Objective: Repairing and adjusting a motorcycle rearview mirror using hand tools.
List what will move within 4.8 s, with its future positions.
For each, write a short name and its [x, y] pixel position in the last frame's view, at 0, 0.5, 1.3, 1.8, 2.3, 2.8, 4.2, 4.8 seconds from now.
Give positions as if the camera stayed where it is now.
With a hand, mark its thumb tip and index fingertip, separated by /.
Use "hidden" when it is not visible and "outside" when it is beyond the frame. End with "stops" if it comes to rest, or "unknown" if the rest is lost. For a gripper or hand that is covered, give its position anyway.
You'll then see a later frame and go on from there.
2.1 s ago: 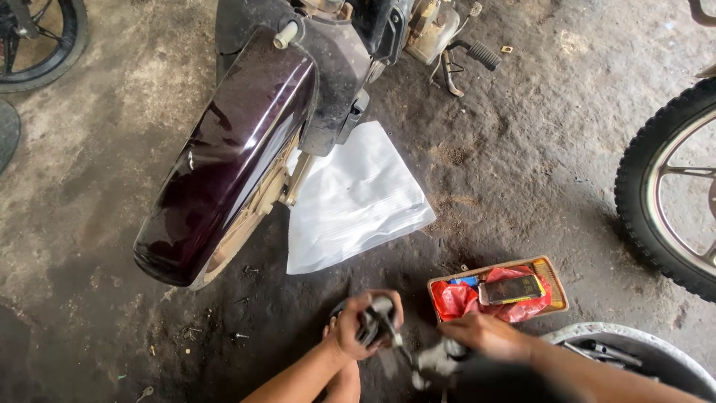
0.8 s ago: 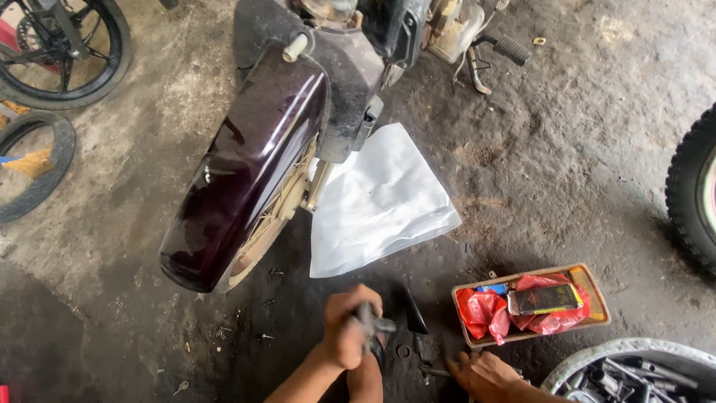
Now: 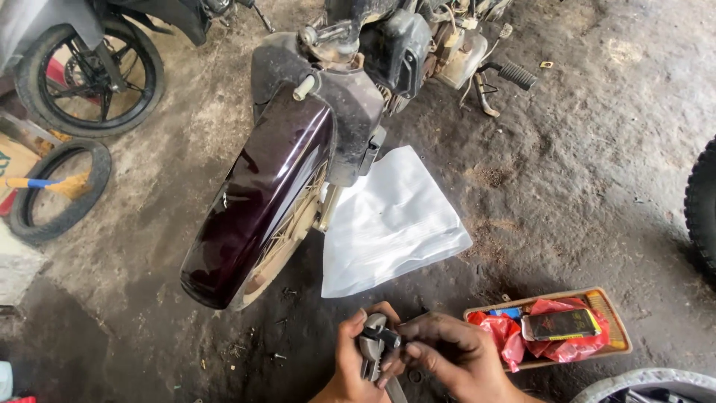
adjustable wrench: [378, 363] [365, 369] [369, 364] [371, 367] [367, 353] [364, 339] [365, 342] [371, 352]
small black mirror mount: [385, 336] [359, 342] [363, 328] [369, 316] [368, 316] [363, 330] [377, 316] [378, 309]
left hand: [359, 309]/[395, 330] [333, 315]/[371, 335] [337, 308]/[378, 323] [346, 306]/[379, 337] unknown
right hand: [415, 351]/[407, 336] [381, 359]/[377, 342] [386, 342]/[378, 330] [381, 329]/[379, 312] [374, 347]/[372, 326] [373, 357]/[377, 349] [388, 325]/[391, 320] [385, 318]/[383, 305]

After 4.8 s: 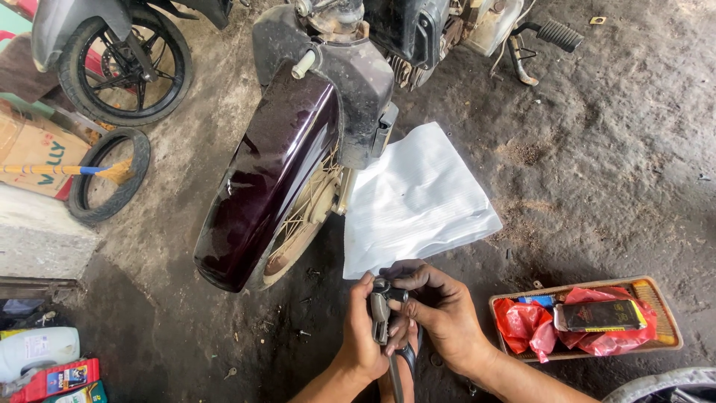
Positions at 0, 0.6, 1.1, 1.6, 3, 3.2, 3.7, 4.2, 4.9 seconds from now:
adjustable wrench: [385, 336] [380, 340] hidden hidden [406, 308] [433, 337] [503, 261] [576, 264] [571, 247]
steel locking pliers: hidden hidden [551, 392] [551, 392] [551, 392] [551, 392] [551, 392] [551, 392] [500, 371]
small black mirror mount: [393, 293] [375, 319] [364, 329] [362, 307] [379, 279] [387, 284] hidden hidden hidden
left hand: [365, 276]/[392, 319] [345, 315]/[383, 296] unknown
right hand: [399, 303]/[398, 289] [388, 331]/[379, 314] [389, 340]/[368, 322] [380, 331]/[366, 294] [421, 305]/[418, 336] [420, 301]/[419, 339] [512, 274]/[519, 273] [543, 277]/[534, 263] [513, 395]/[515, 376]

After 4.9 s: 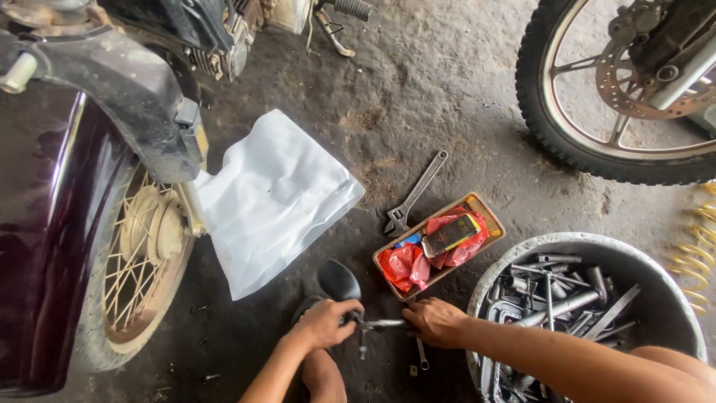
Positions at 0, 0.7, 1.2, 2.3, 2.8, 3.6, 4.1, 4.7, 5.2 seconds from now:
black rearview mirror with metal stem: [341, 288] [311, 261] [305, 265] [342, 289] [376, 280] [476, 335] [472, 332] [477, 331] [480, 325]
steel locking pliers: [386, 325] [372, 301] [377, 304] [390, 355] stops
large metal C-clamp: [494, 330] [494, 330] [494, 330] [494, 330] [494, 330] [484, 327] [500, 331] [637, 334] [663, 335]
left hand: [353, 323]/[359, 314] [330, 292]/[333, 274] [325, 297]/[331, 284] [299, 263]/[307, 270] [299, 233]/[313, 257] [422, 322]/[399, 329] [424, 312]/[403, 321] [430, 300]/[406, 311] [432, 292]/[409, 303]
right hand: [413, 332]/[410, 316] [393, 322]/[388, 302] [402, 312]/[397, 295] [411, 298]/[415, 284] [558, 292]/[568, 287] [481, 361]/[486, 327] [488, 363]/[506, 324] [640, 356]/[621, 316] [588, 358]/[594, 340]

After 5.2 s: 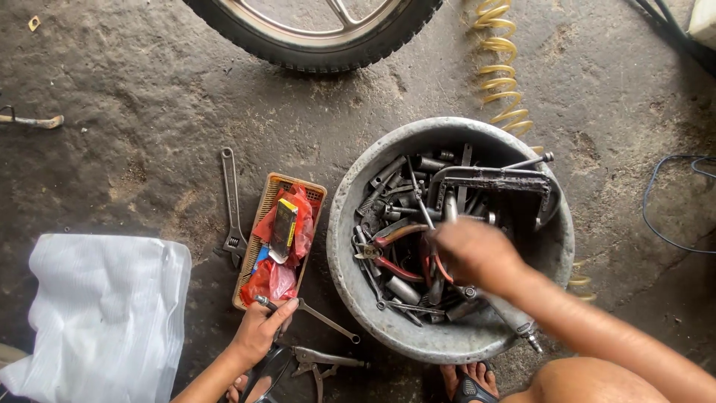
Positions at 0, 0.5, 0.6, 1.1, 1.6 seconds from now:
red-handled cutting pliers: [394, 252] [394, 252] [394, 252] [392, 258] [383, 291]
left hand: [292, 301]/[279, 329] [295, 301]/[281, 328] [296, 303]/[282, 330] [296, 301]/[281, 329] [280, 287]/[274, 314]
right hand: [446, 254]/[438, 238] [404, 305]/[385, 273] [402, 303]/[385, 266] [403, 307]/[395, 272] [408, 372]/[392, 332]

